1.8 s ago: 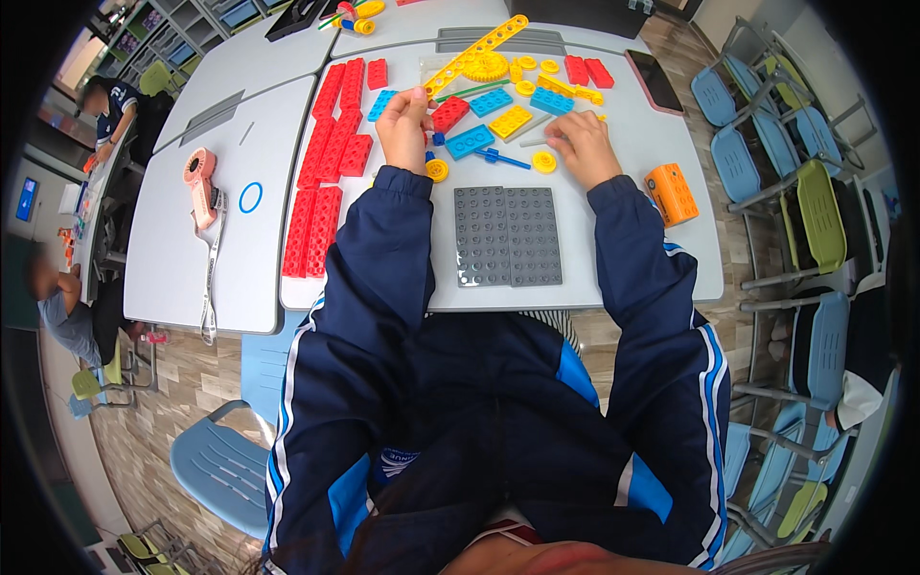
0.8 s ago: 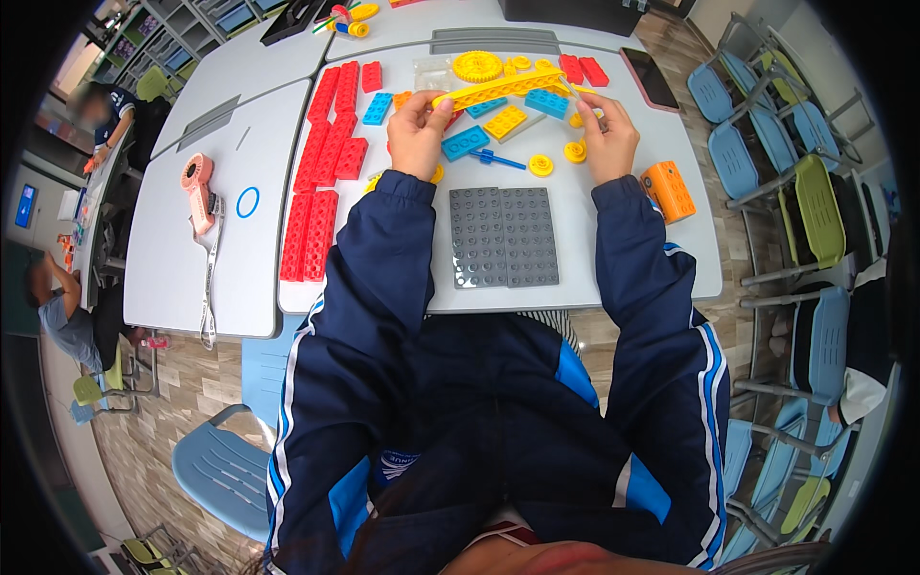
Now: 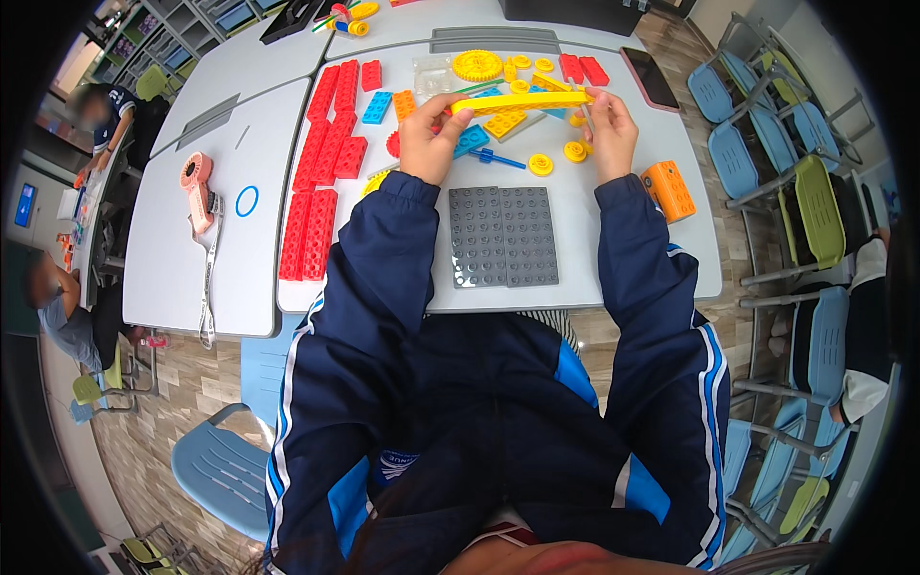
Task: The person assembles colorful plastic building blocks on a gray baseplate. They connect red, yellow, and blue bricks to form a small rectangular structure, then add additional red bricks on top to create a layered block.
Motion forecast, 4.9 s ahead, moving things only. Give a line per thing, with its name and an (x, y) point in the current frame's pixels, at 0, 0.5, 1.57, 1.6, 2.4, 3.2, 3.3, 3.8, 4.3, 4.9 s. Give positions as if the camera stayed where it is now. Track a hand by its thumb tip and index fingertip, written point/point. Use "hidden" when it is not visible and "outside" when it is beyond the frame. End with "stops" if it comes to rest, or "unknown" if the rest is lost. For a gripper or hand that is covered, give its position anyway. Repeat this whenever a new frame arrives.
long yellow perforated beam: (520, 101) (538, 122) (512, 110) (513, 108) (502, 101) (511, 99) (512, 99) (514, 97) stops
thin gray axle: (586, 95) (594, 100) (576, 97) (577, 96) (573, 124) (584, 116) (582, 105) (584, 93) (582, 89) (586, 108)
left hand: (469, 113)/(465, 101) (483, 119)/(481, 110) (454, 114)/(453, 98) (453, 113)/(452, 96) (442, 104)/(442, 90) (448, 105)/(449, 91) stops
right hand: (600, 92)/(588, 91) (627, 92)/(602, 114) (578, 100)/(581, 77) (579, 98)/(582, 76) (570, 108)/(566, 82) (588, 104)/(573, 76) (591, 105)/(576, 73) (594, 107)/(585, 60) (611, 85)/(573, 74) (598, 98)/(575, 86)

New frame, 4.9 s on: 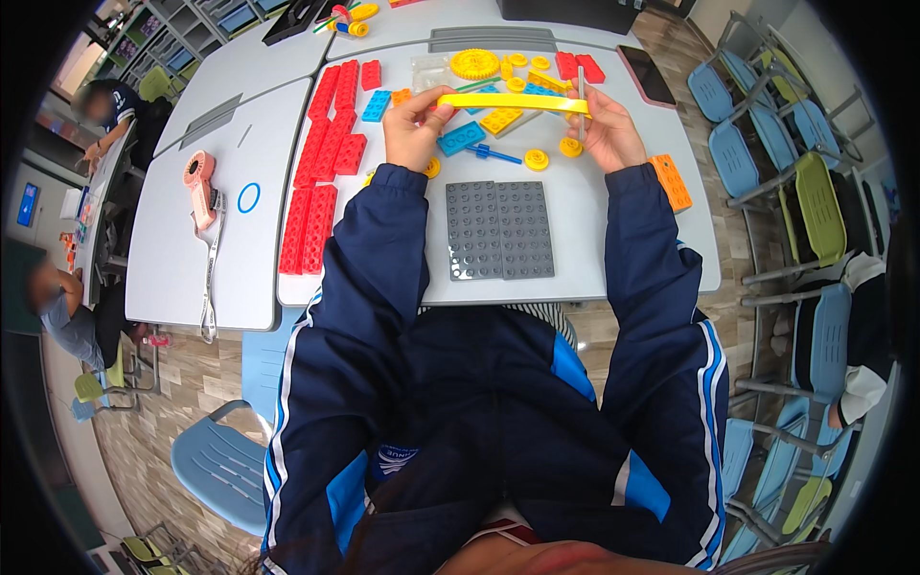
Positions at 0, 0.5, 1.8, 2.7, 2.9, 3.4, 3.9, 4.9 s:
right hand: (593, 93)/(570, 83) (600, 87)/(576, 85) (599, 83)/(569, 72) (605, 80)/(582, 78) (604, 81)/(586, 83) (601, 85)/(586, 87) (600, 87)/(585, 91) (558, 105)/(575, 78)

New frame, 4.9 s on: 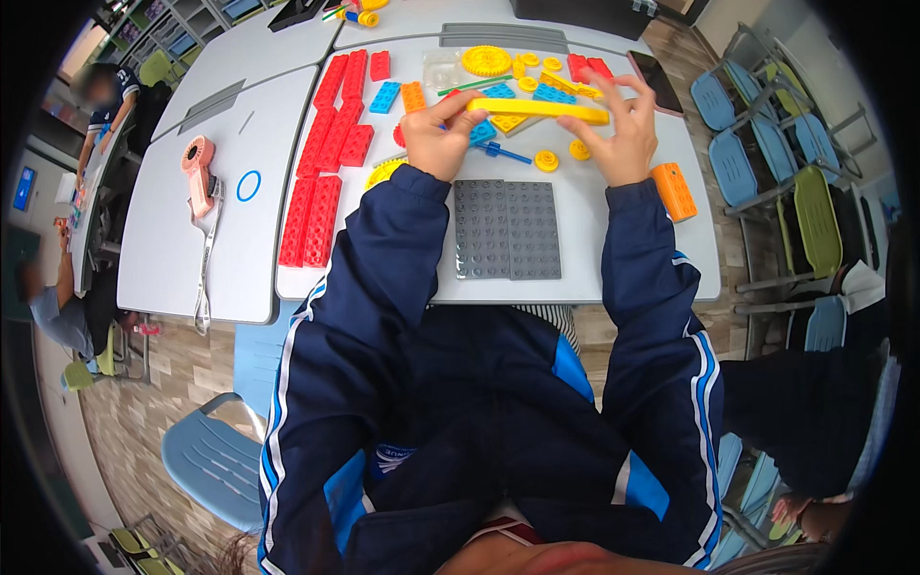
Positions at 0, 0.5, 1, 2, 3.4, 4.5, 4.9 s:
long yellow perforated beam: (538, 109) (559, 89) (617, 113) (617, 126) (624, 135) stops
left hand: (479, 111)/(477, 94) (500, 111)/(492, 91) (487, 107)/(484, 96) (489, 118)/(486, 110) (492, 124)/(490, 116) (492, 142)/(492, 134) (493, 144)/(492, 132)
right hand: (574, 108)/(592, 82) (581, 113)/(592, 99) (609, 117)/(624, 125) (615, 129)/(619, 113) (558, 145)/(534, 130) (530, 156)/(526, 140) (519, 200)/(512, 142)

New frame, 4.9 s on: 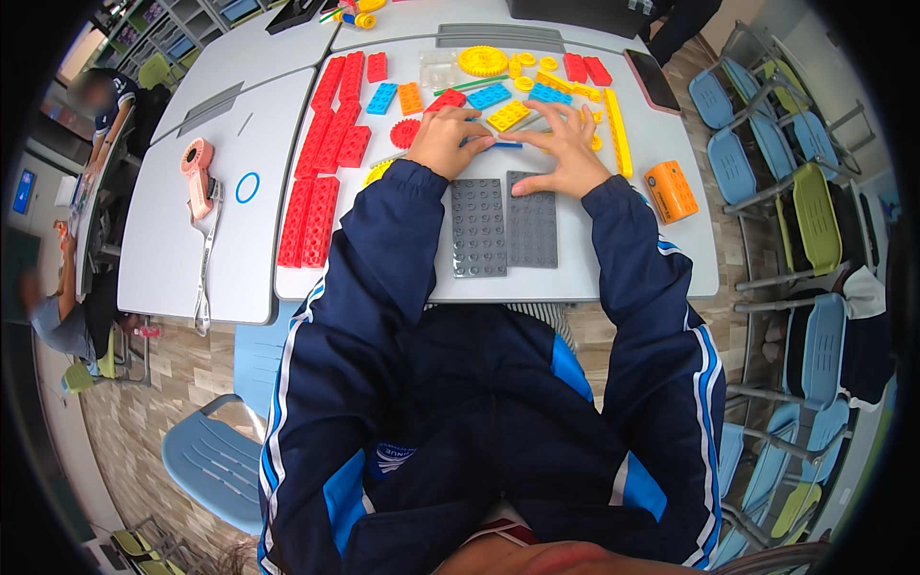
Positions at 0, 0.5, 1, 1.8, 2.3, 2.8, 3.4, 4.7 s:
gray studded baseplate: (479, 227) (479, 227) (487, 212) (480, 206) (478, 205) (476, 210) stops
left hand: (489, 144)/(487, 133) (493, 148)/(488, 125) (485, 186)/(498, 137) (496, 255)/(490, 191) (491, 258)/(499, 216) (491, 260)/(497, 221) (491, 259)/(497, 222) (485, 264)/(482, 237)
right hand: (515, 199)/(508, 141) (522, 191)/(517, 124) (518, 190)/(514, 130) (517, 263)/(527, 202) (510, 254)/(517, 212) (513, 256)/(519, 217) stops

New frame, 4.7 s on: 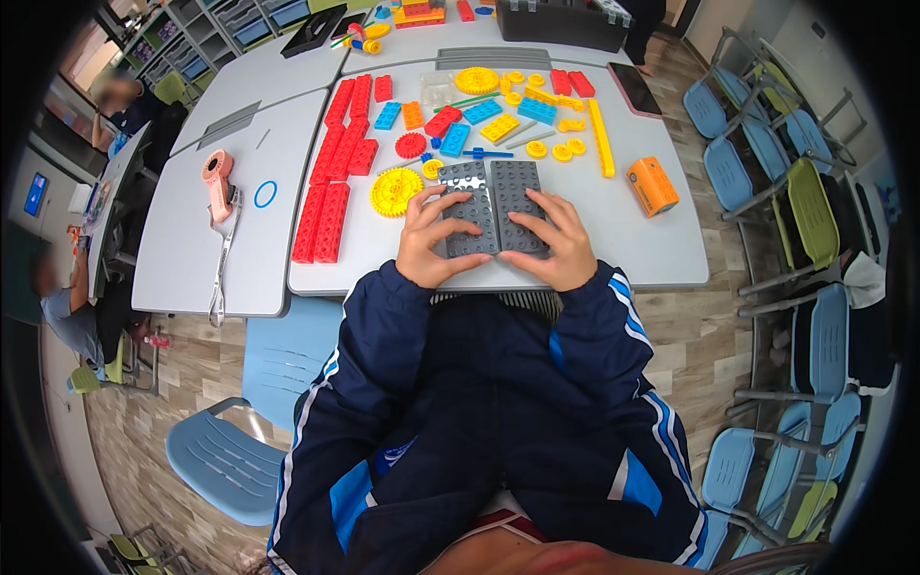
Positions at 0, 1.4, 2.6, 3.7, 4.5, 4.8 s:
gray studded baseplate: (467, 210) (485, 224) hidden hidden hidden hidden
gray studded baseplate: (519, 207) (518, 210) (494, 219) (499, 219) (494, 213) (503, 218)
left hand: (482, 260)/(477, 233) (507, 272)/(491, 195) (501, 271)/(491, 201) (496, 252)/(496, 208) (499, 238)/(497, 202) (479, 239)/(486, 205)
right hand: (508, 255)/(515, 216) (504, 256)/(514, 216) (484, 262)/(489, 227) (511, 232)/(513, 196) (510, 236)/(510, 191) (517, 243)/(512, 190)

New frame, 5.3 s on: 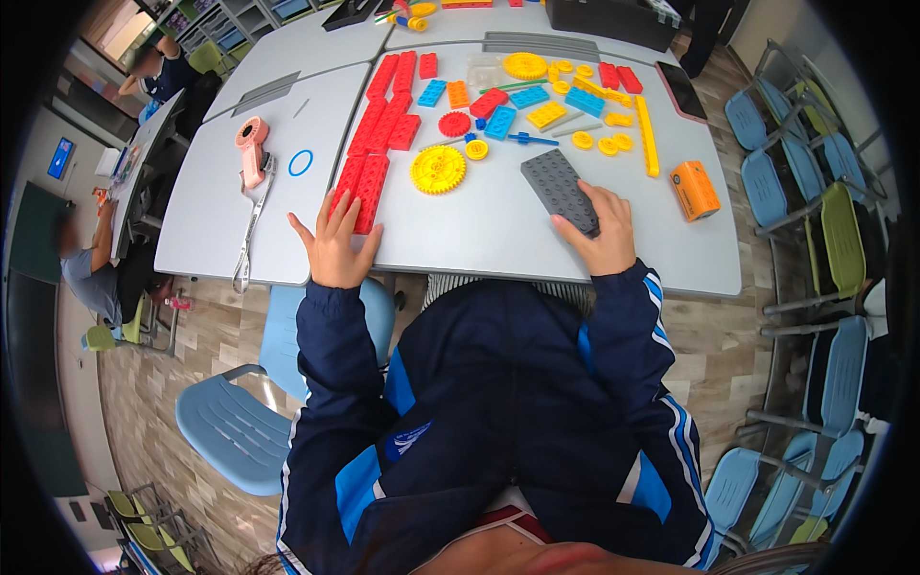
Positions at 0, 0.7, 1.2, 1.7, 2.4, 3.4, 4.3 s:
long red brick: (368, 194) (457, 199) (524, 191) stops
left hand: (372, 226)/(357, 199) (464, 245)/(453, 214) (530, 240)/(525, 214) (528, 241)/(523, 222) (532, 239)/(524, 199) (535, 243)/(527, 188) (533, 244)/(519, 186)
right hand: (557, 223)/(584, 183) (548, 250)/(574, 188) (547, 245)/(571, 187) (551, 244)/(568, 188) (552, 243)/(569, 188) (567, 225)/(585, 174) (565, 122)/(565, 107)

